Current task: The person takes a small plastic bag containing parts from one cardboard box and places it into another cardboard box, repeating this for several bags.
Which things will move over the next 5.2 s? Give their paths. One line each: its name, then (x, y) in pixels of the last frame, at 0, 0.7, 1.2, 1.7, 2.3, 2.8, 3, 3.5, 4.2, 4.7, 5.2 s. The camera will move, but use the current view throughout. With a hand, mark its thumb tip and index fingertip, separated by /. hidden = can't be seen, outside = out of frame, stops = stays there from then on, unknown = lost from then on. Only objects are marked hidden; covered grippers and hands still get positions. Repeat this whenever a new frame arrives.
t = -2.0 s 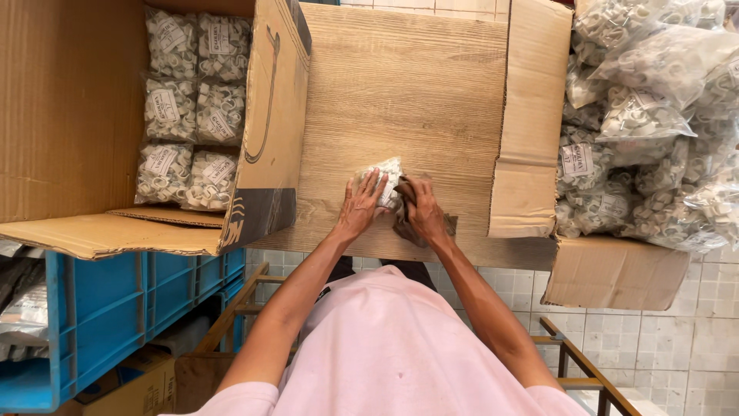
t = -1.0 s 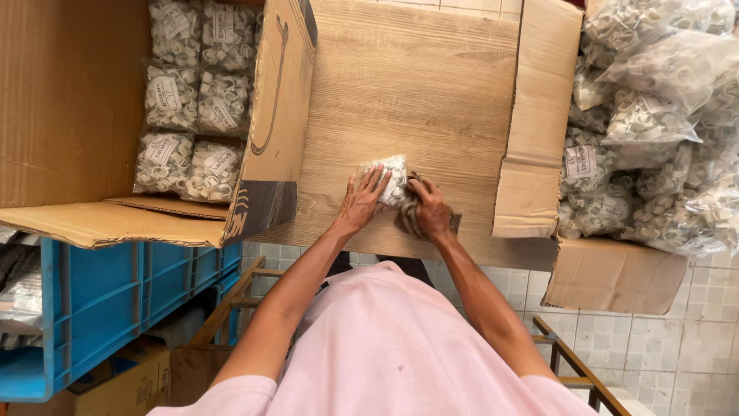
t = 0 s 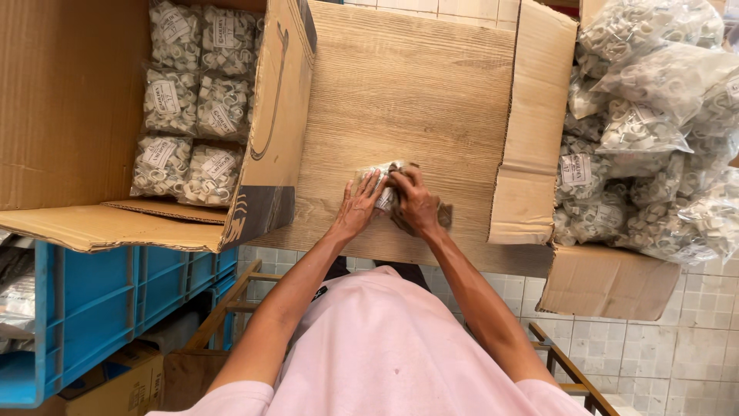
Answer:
crumpled brown cloth: (419, 203) (419, 198) (420, 195) (428, 188) (434, 194) (430, 200) (430, 205) (435, 207) (434, 208) (435, 203) (436, 201)
left hand: (381, 214)/(386, 178) (381, 214)/(386, 178) (380, 213)/(386, 177) (376, 214)/(387, 178) (367, 199)/(391, 184) (383, 209)/(375, 177) (370, 202)/(378, 176) stops
right hand: (399, 187)/(390, 176) (406, 181)/(398, 164) (401, 184)/(391, 170) (417, 174)/(412, 163) (415, 180)/(406, 167) (419, 186)/(414, 171) (415, 197)/(405, 184) (418, 197)/(411, 182) (396, 198)/(388, 186) (404, 193)/(395, 179) (419, 186)/(412, 175)

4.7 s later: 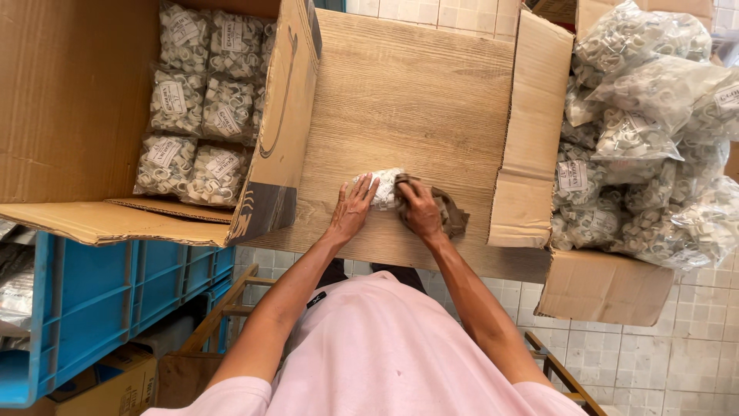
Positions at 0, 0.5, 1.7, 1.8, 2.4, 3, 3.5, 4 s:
left hand: (367, 207)/(377, 181) (369, 208)/(378, 181) (367, 207)/(378, 181) (367, 207)/(378, 181) (365, 204)/(374, 178) (361, 201)/(373, 178) (362, 201)/(380, 180) (392, 208)/(375, 175)
right hand: (405, 196)/(397, 183) (420, 190)/(413, 179) (414, 196)/(409, 177) (398, 184)/(391, 166) (389, 191)/(382, 177) (392, 171)/(388, 166) (411, 177)/(413, 165) (393, 188)/(395, 175)

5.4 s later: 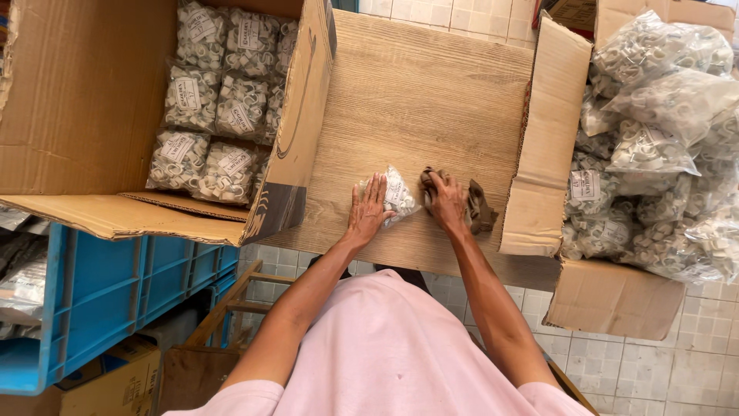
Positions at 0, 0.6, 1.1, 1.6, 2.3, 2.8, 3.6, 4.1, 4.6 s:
crumpled brown cloth: (461, 202) (456, 200) (464, 199) (463, 203) (451, 202) (448, 193) (451, 190) (441, 202) (447, 208)
left hand: (396, 215)/(385, 178) (387, 228)/(384, 189) (392, 199)/(382, 195) (400, 209)/(377, 170) (394, 212)/(393, 174) stops
right hand: (430, 190)/(429, 175) (400, 213)/(409, 212) (431, 196)/(447, 166) (438, 204)/(444, 181) (419, 184)/(427, 176) (419, 180)/(421, 161) (423, 177)/(424, 157) (414, 201)/(412, 180) (413, 208)/(412, 187)

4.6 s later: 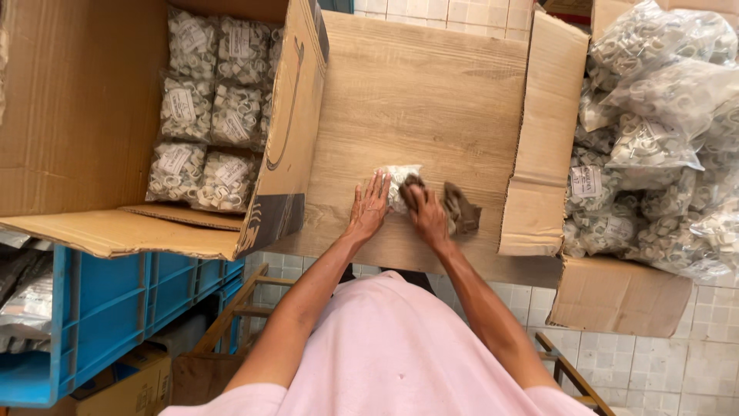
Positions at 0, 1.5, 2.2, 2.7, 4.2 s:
crumpled brown cloth: (446, 207) (457, 220) (443, 211) (455, 207) (436, 216)
left hand: (391, 213)/(389, 175) (390, 214)/(394, 178) (404, 214)/(398, 181) (396, 216)/(393, 181) (378, 200)/(402, 182)
right hand: (411, 209)/(409, 187) (427, 202)/(436, 189) (425, 191)/(432, 180) (434, 195)/(437, 180) (428, 202)/(431, 186)

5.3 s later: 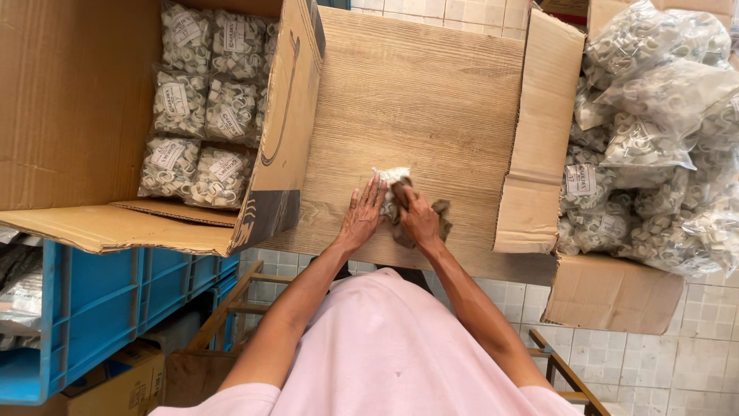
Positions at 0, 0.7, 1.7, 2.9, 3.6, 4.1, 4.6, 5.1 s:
small clear bag of white plastic clips: (390, 191) (391, 191) (390, 192) (389, 185) (388, 187) (395, 190) (395, 188) (394, 206)
crumpled brown cloth: (421, 215) (427, 208) (420, 204) (420, 198) (424, 193) (447, 203) (447, 209) (447, 209)
left hand: (385, 219)/(385, 184) (384, 218)/(384, 184) (382, 219)/(382, 186) (375, 208)/(381, 186) (378, 213)/(384, 181) (377, 215)/(384, 183) (369, 224)/(380, 193) (381, 210)/(393, 197)
right hand: (398, 207)/(400, 189) (409, 187)/(417, 177) (390, 197)/(388, 176) (381, 186)/(383, 170) (407, 171)/(413, 158) (425, 195)/(431, 179) (386, 204)/(403, 203) (417, 234)/(413, 191)

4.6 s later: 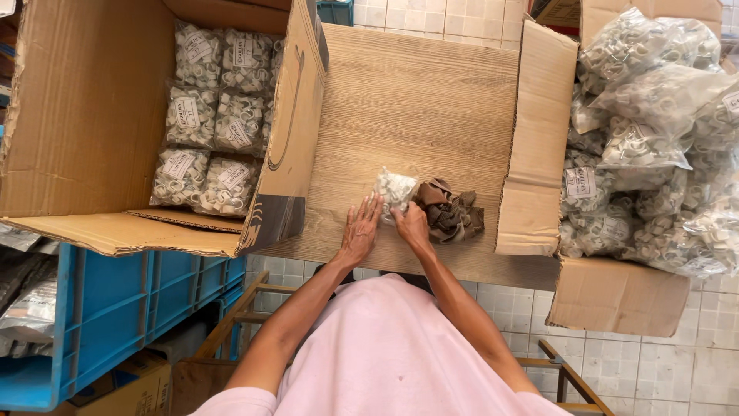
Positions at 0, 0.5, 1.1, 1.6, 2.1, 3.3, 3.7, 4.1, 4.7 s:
small clear bag of white plastic clips: (396, 194) (394, 211) (415, 214) (371, 174) (189, 110) (277, 198) (270, 191) (260, 189) (260, 189)
left hand: (371, 230)/(382, 199) (382, 215)/(394, 202) (405, 253)/(434, 217) (356, 216)/(378, 215) (172, 144)/(177, 134) (244, 203)/(264, 172) (250, 211)/(277, 194) (235, 197)/(268, 181) (250, 166)/(243, 127)
right hand: (387, 210)/(404, 209) (418, 237)/(413, 195) (434, 224)/(427, 206) (413, 163)/(397, 140) (198, 101)/(202, 87) (300, 176)/(302, 170) (262, 91)/(251, 86) (215, 125)/(204, 97) (335, 153)/(327, 133)

